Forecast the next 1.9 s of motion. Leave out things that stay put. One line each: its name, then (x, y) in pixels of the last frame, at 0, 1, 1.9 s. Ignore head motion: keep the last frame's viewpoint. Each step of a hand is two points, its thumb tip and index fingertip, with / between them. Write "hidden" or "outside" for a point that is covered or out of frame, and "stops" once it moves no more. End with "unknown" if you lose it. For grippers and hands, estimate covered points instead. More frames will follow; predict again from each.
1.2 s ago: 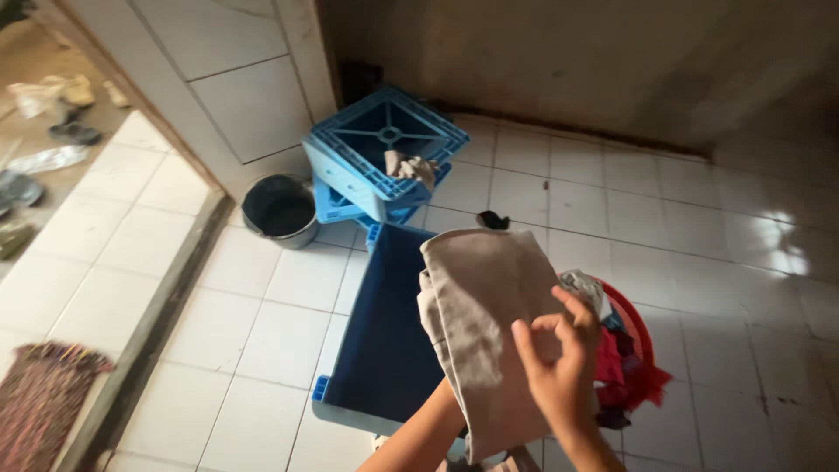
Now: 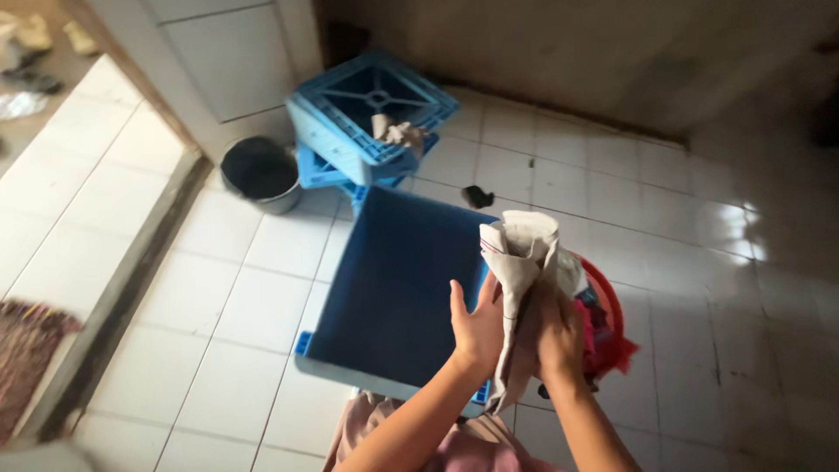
beige cloth garment: (519, 295) (241, 372) (274, 350)
left hand: (458, 285)/(504, 270) (209, 410)/(226, 358) (219, 380)/(245, 333)
right hand: (547, 293)/(530, 286) (283, 447)/(227, 437) (342, 343)/(324, 357)

